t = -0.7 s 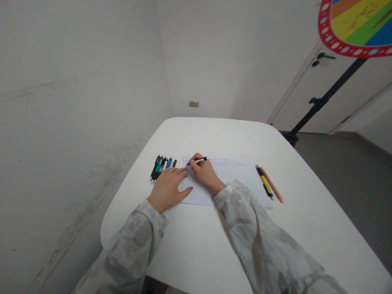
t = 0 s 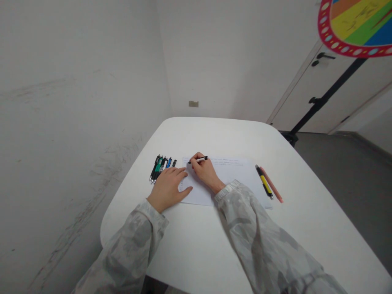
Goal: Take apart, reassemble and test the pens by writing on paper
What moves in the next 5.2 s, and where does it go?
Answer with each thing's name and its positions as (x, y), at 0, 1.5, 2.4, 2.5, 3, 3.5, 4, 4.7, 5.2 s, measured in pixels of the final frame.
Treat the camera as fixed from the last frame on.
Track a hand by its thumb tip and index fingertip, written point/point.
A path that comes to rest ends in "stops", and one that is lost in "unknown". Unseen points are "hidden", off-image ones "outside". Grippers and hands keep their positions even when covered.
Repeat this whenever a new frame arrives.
white pen with black ends: (198, 160) (201, 159) (240, 180) (250, 179) (280, 173) (271, 179) (272, 181) (277, 184) (277, 184)
left hand: (191, 187)/(190, 177) (191, 187)/(189, 177) (190, 187)/(187, 177) (189, 187)/(188, 177) (189, 187)/(187, 177) (189, 187)/(187, 176) (190, 187)/(189, 177) (172, 172)/(168, 172) (178, 171)/(176, 173)
right hand: (192, 160)/(192, 163) (194, 158)/(194, 161) (237, 191)/(235, 173) (247, 192)/(245, 173) (276, 178)/(277, 168) (270, 180)/(272, 181) (271, 178)/(273, 179) (238, 193)/(234, 193) (239, 193)/(235, 192)

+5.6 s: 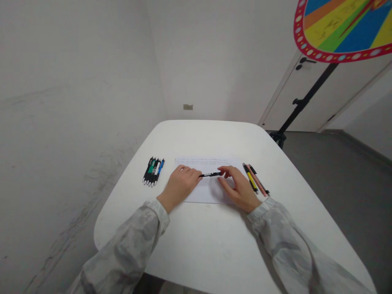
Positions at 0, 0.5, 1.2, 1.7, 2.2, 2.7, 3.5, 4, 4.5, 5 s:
black pen barrel with white label: (208, 175) (207, 174) (209, 172) (207, 171) (206, 171) (207, 171) (206, 172) (195, 170) (195, 174) (198, 177)
right hand: (221, 178)/(218, 171) (221, 176)/(218, 174) (223, 173)/(220, 170) (224, 172)/(221, 169) (224, 172)/(222, 170) (224, 172)/(222, 171) (223, 174)/(220, 172) (221, 176)/(218, 174) (213, 184)/(212, 180) (214, 181)/(212, 182)

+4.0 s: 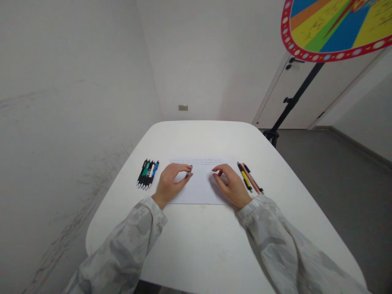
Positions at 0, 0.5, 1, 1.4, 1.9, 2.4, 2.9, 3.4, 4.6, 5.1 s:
black pen barrel with white label: (189, 170) (189, 174) (193, 177) (193, 179) (198, 176) stops
left hand: (191, 174)/(190, 172) (196, 178)/(197, 175) (199, 182)/(200, 177) (201, 184)/(201, 180) (196, 179)/(196, 175) stops
right hand: (215, 175)/(213, 173) (208, 183)/(206, 180) (209, 180)/(206, 181) (207, 182)/(203, 182) (213, 177)/(211, 179) (212, 178)/(210, 181) (212, 177)/(211, 178) (213, 177)/(212, 181) (212, 178)/(210, 176) (212, 177)/(211, 175)

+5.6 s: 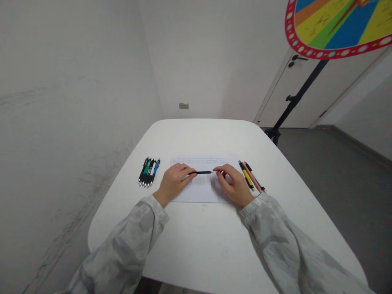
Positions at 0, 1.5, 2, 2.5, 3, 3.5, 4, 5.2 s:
small pen tip cone: (213, 171) hidden (207, 178) hidden hidden hidden hidden hidden
left hand: (196, 175)/(196, 173) (197, 176)/(198, 173) (202, 181)/(204, 178) (201, 180)/(204, 177) stops
right hand: (218, 174)/(213, 172) (214, 177)/(212, 175) stops

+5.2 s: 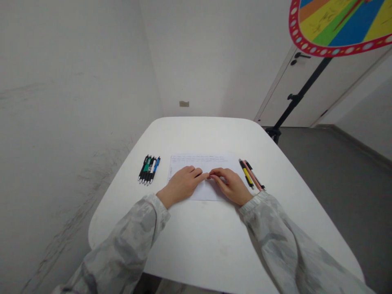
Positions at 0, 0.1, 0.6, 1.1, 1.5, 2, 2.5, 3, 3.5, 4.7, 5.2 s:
black pen barrel with white label: hidden hidden hidden hidden (195, 176) hidden hidden hidden hidden (182, 172) (184, 182)
left hand: (198, 180)/(207, 176) (197, 179)/(206, 175) (195, 177)/(205, 173) (195, 177)/(205, 173) (198, 180)/(207, 177) (196, 178)/(204, 173) (197, 178)/(204, 172) (198, 177)/(204, 172) (201, 180)/(204, 176) (184, 172)/(184, 170) (185, 170)/(185, 171)
right hand: (213, 177)/(210, 175) (213, 176)/(211, 174) (216, 174)/(213, 173) (216, 176)/(214, 172) (212, 178)/(209, 178) (215, 174)/(213, 174) (214, 176)/(214, 176) (214, 176)/(214, 176) (211, 178)/(208, 175) (212, 181)/(209, 182) (207, 192)/(200, 187)

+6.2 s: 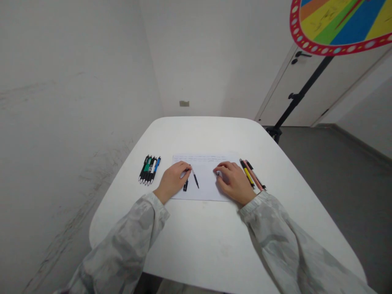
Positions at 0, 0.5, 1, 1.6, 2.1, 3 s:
left hand: (190, 171)/(192, 172) (194, 173)/(196, 173) (196, 176)/(199, 174) (193, 174)/(196, 172) (183, 168)/(187, 166) (184, 169)/(187, 167)
right hand: (220, 177)/(214, 172) (216, 176)/(214, 175) (213, 179)/(212, 179) (214, 179)/(211, 174) (215, 185)/(212, 178) (212, 181)/(212, 182)

